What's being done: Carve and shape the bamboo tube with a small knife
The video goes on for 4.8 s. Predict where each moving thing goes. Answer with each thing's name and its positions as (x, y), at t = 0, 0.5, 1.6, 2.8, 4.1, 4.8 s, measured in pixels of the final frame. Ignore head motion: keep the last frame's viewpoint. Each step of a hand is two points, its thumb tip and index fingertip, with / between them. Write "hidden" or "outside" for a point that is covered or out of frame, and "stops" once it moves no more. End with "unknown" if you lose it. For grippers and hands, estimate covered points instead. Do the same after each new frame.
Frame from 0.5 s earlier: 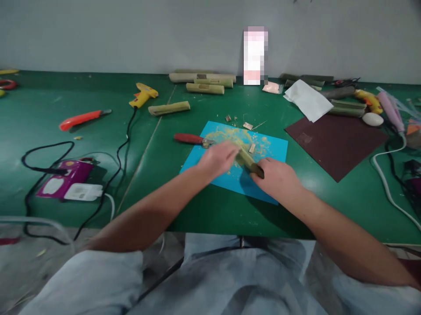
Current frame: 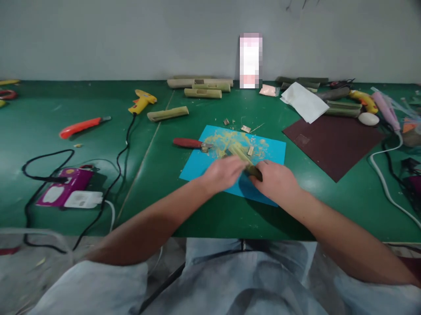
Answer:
left hand: (240, 160)/(242, 161) (243, 164)/(245, 166) (231, 149)/(234, 149) (240, 159)/(242, 161) (239, 157)/(243, 157) (239, 155)/(242, 155)

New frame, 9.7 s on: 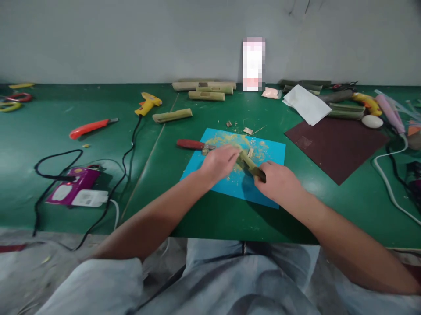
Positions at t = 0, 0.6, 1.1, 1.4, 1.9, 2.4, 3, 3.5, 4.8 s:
small dark carving knife: (232, 157) (229, 155) (234, 161) (235, 163) (234, 160) (229, 153) hidden hidden (226, 150)
left hand: (241, 159)/(244, 159) (235, 151)/(239, 150) (239, 156)/(243, 155) (239, 155)/(242, 155) (238, 156)/(242, 155) (237, 155)/(241, 155) (238, 156)/(242, 156) (240, 160)/(245, 158) (233, 149)/(237, 150)

